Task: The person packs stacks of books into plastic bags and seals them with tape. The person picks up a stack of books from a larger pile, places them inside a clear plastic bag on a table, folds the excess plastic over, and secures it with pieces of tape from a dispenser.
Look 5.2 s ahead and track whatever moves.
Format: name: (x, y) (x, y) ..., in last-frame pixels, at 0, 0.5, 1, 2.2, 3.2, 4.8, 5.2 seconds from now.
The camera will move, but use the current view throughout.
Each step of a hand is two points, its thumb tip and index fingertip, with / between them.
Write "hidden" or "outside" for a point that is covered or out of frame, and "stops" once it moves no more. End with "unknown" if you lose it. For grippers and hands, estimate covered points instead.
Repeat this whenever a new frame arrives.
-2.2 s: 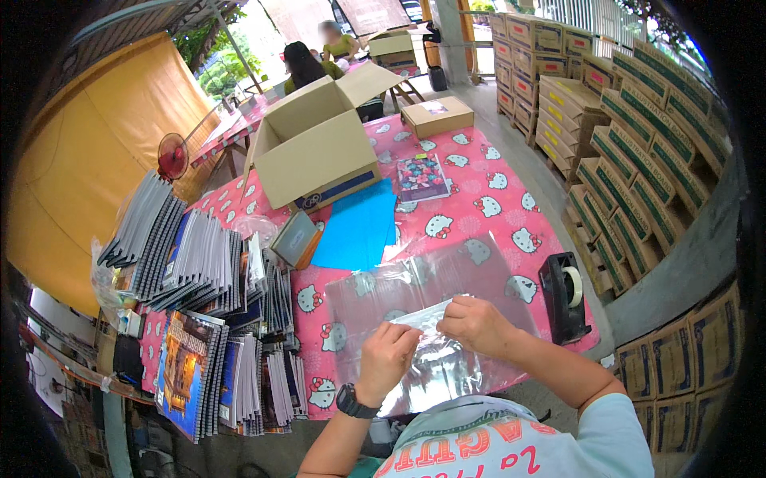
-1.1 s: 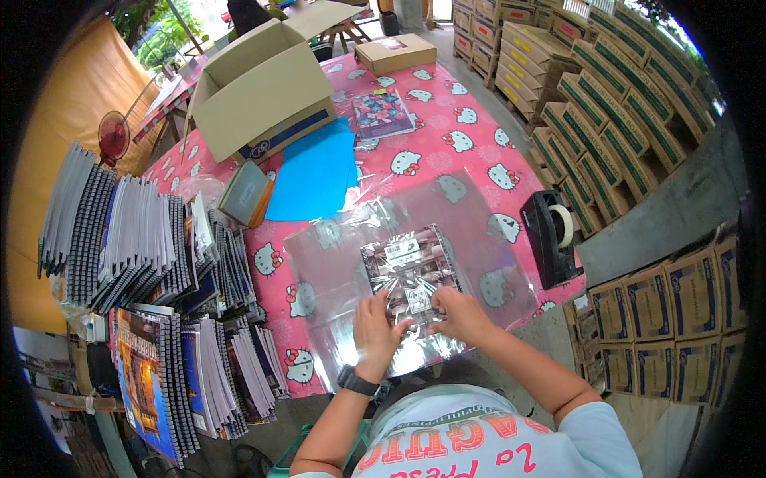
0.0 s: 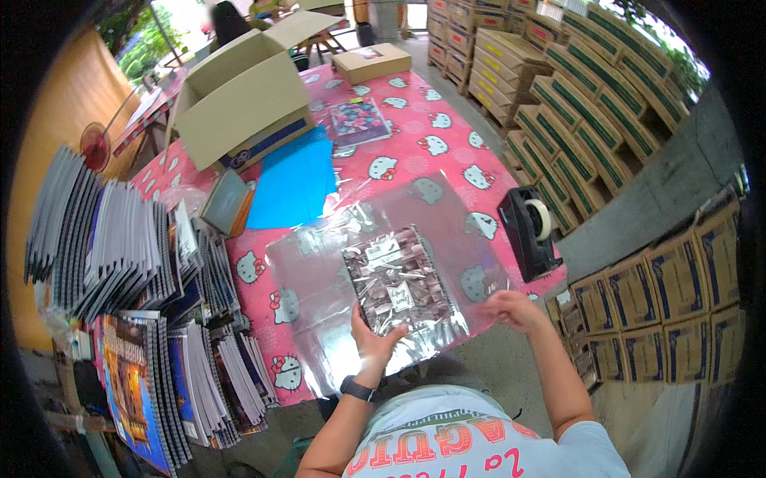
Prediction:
plastic-wrapped stack of spiral notebooks: (396, 282) (392, 281) (389, 277) (445, 128) (450, 120) stops
stack of spiral notebooks with castle covers: (138, 388) (138, 388) (138, 388) (138, 388) (138, 388) (392, 276) (393, 295)
purple notebook with colorful patterned cover: (358, 122) (358, 122) (358, 122) (354, 114) (340, 110) stops
left hand: (404, 326)/(356, 304) (405, 326)/(356, 305) (379, 304)/(364, 307) (375, 146)/(367, 130) outside/(156, 473) (383, 325)/(344, 285) (395, 330)/(358, 296)
right hand: (493, 301)/(494, 303) (415, 320)/(417, 291) (404, 293)/(410, 256) (464, 143)/(469, 136) (233, 374)/(196, 368) (438, 292)/(420, 233) (419, 314)/(418, 253)

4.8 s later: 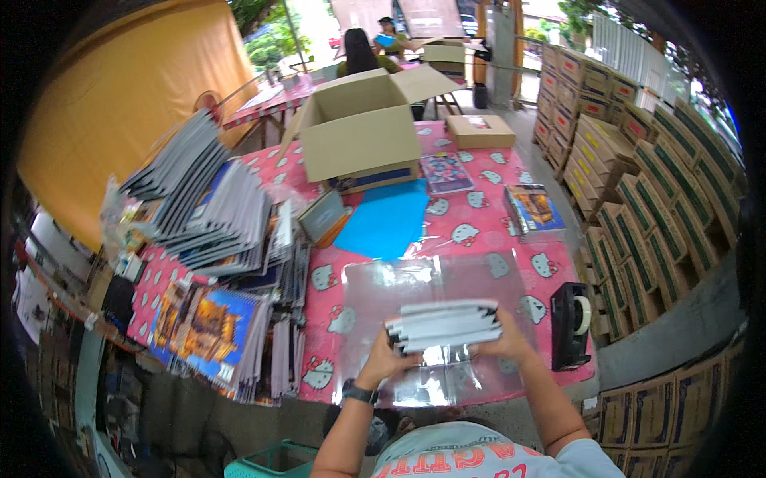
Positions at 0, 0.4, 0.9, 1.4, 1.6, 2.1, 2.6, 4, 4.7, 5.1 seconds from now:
stack of spiral notebooks with castle covers: (444, 326) (439, 343) (437, 320) stops
clear plastic wrapping sheet: (433, 313) (433, 313) (433, 313) (435, 329) (429, 328) (427, 325) (416, 335) (418, 329) (411, 331) (411, 330)
left hand: (420, 362)/(403, 319) (428, 372)/(410, 334) (424, 307)/(420, 316) (427, 303)/(426, 312) (414, 299)/(418, 308) (419, 307)/(393, 298) (439, 328)/(394, 300) (433, 327)/(405, 313) (364, 323)/(359, 317) (364, 350)/(361, 346)
right hand: (475, 350)/(479, 299) (453, 366)/(471, 316) (499, 309)/(511, 300) (513, 319)/(519, 315) (514, 310)/(520, 309) (501, 329)/(502, 327) (480, 394)/(478, 383) (454, 331)/(470, 318) (422, 341)/(437, 310) (423, 342)/(429, 313)

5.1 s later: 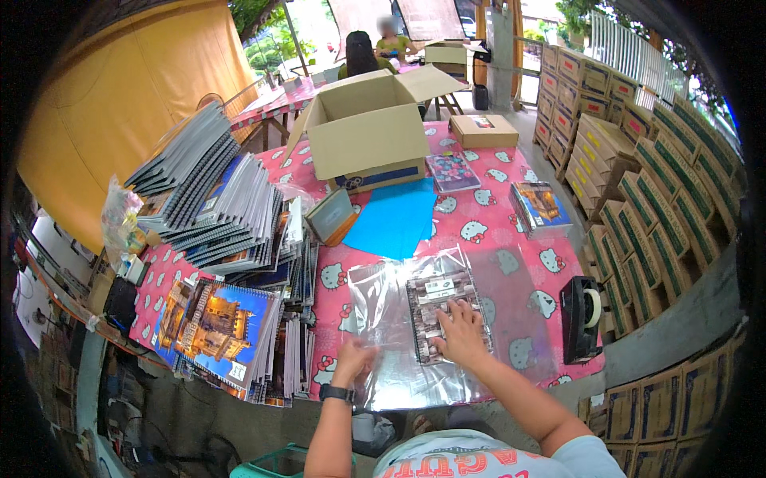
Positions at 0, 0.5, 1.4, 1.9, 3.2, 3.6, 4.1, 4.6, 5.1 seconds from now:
clear plastic wrapping sheet: (419, 329) (439, 325) (441, 321) (446, 325) stops
left hand: (374, 349)/(370, 345) (415, 319)/(408, 314) (424, 334)/(422, 309) (434, 336)/(428, 306) (450, 329)/(446, 295) (456, 330)/(451, 296) (461, 424)/(464, 378) (416, 410)/(413, 402) (399, 328)/(397, 319)
right hand: (434, 339)/(439, 310) (440, 315)/(449, 317) (452, 327)/(446, 323) (448, 350)/(443, 303) (583, 372)/(587, 367) (448, 311)/(455, 303) (488, 375)/(498, 350) (504, 402)/(512, 395) (500, 328)/(500, 324)

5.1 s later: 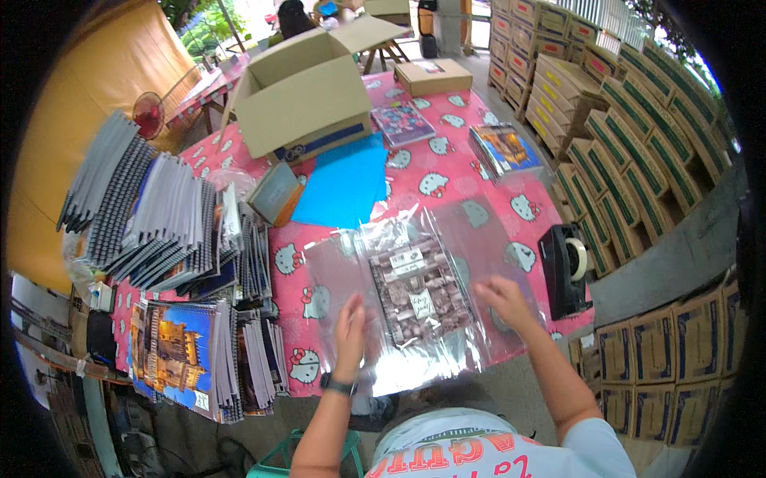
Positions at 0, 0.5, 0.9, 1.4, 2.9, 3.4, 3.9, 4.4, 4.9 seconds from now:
left hand: (366, 308)/(362, 296) (389, 264)/(387, 256) (377, 291)/(354, 272) (411, 306)/(424, 277) (440, 301)/(429, 261) (436, 358)/(430, 319) (386, 302)/(382, 282) (391, 265)/(387, 255) (394, 256)/(390, 258)
right hand: (479, 291)/(477, 286) (424, 246)/(424, 248) (446, 271)/(449, 244) (437, 313)/(434, 279) (438, 330)/(435, 264) (457, 339)/(455, 294) (442, 252)/(447, 233) (430, 247)/(429, 246) (420, 235)/(424, 233)

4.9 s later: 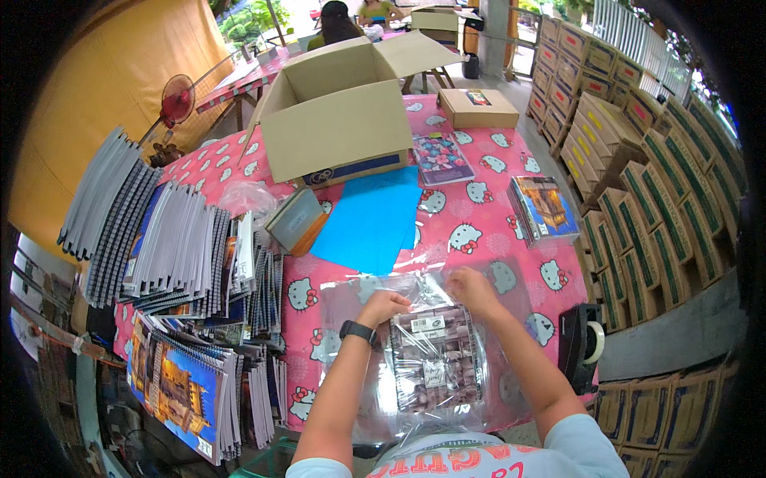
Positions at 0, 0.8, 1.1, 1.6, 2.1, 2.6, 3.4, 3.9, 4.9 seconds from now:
stack of spiral notebooks with castle covers: (434, 358) (432, 360) (432, 362) (435, 359) (435, 357) (438, 358) (441, 362) (443, 349) (435, 390)
clear plastic wrapping sheet: (434, 356) (432, 360) (431, 364) (435, 368) (435, 366) (438, 366) (441, 357) (443, 346) (435, 390)
left hand: (412, 307)/(407, 307) (403, 311)/(399, 314) (402, 313)/(389, 308) (420, 335)/(420, 316) (419, 330)/(420, 318) (422, 330)/(422, 319) (382, 387)/(382, 354) (425, 385)/(398, 329) (415, 438)/(401, 423)
right hand: (442, 292)/(446, 288) (417, 295)/(417, 292) (424, 324)/(426, 316) (592, 366)/(595, 364) (578, 407)/(575, 409) (424, 304)/(447, 298) (495, 374)/(496, 346) (469, 381)/(488, 318) (471, 411)/(466, 385)

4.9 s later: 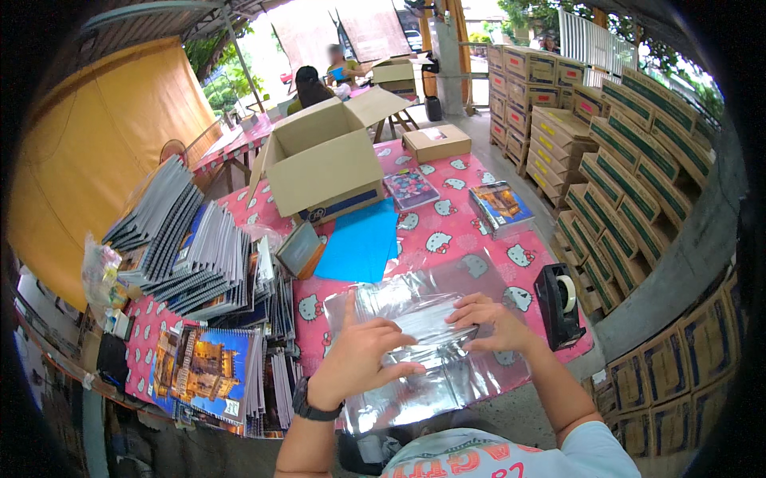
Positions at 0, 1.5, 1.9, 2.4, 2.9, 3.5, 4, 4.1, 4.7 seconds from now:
stack of spiral notebooks with castle covers: (427, 327) (434, 320) (424, 333) (429, 330) (430, 329) (431, 331) (437, 340) (432, 340) (434, 321)
clear plastic wrapping sheet: (427, 327) (434, 320) (424, 333) (429, 330) (430, 329) (431, 331) (437, 340) (432, 340) (434, 321)
left hand: (417, 361)/(404, 353) (428, 342)/(427, 327) (417, 377)/(404, 339) (424, 389)/(423, 336) (423, 387)/(431, 336) (420, 385)/(427, 335) (426, 383)/(437, 330) (426, 380)/(435, 326) (398, 300)/(391, 285)
right hand: (466, 353)/(455, 328) (459, 343)/(443, 317) (471, 363)/(443, 340) (474, 374)/(436, 351) (518, 292)/(514, 279) (577, 342)/(577, 348) (423, 319)/(438, 311) (431, 322)/(451, 300) (454, 270)/(456, 257)

